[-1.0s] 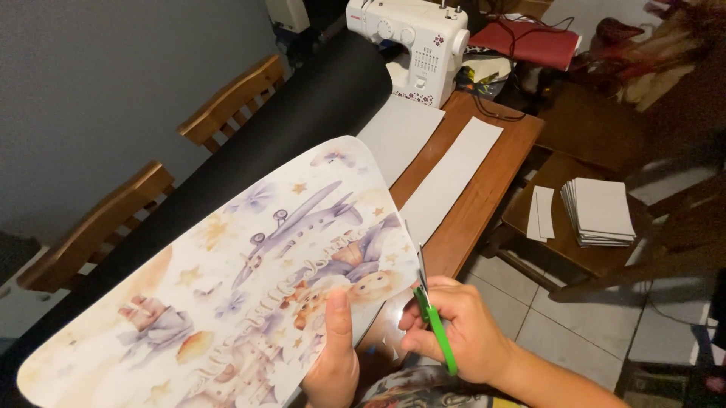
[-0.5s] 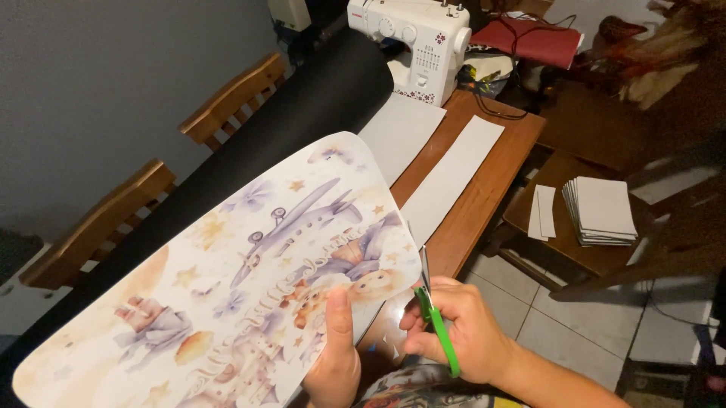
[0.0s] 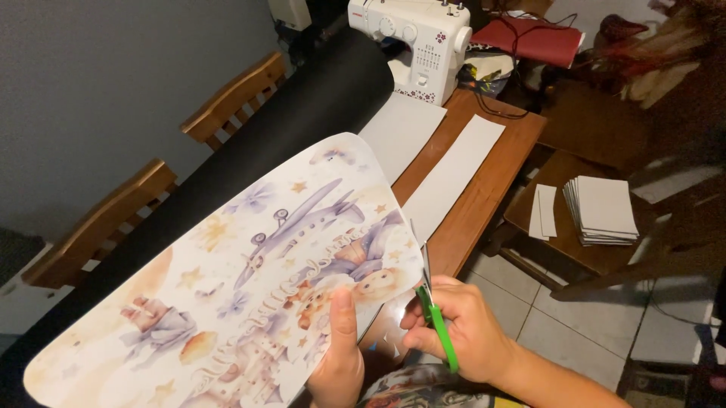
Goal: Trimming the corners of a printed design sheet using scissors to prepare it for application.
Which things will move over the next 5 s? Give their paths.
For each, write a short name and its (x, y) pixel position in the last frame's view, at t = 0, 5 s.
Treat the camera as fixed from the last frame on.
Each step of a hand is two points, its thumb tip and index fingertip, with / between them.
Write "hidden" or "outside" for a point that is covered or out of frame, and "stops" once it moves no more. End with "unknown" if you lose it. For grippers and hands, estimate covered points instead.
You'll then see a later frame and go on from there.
printed watercolor design sheet: (235, 288) (251, 278)
green-handled scissors: (431, 300) (539, 224)
left hand: (345, 299)/(295, 281) (341, 292)/(278, 265)
right hand: (406, 342)/(407, 328) (494, 254)/(468, 216)

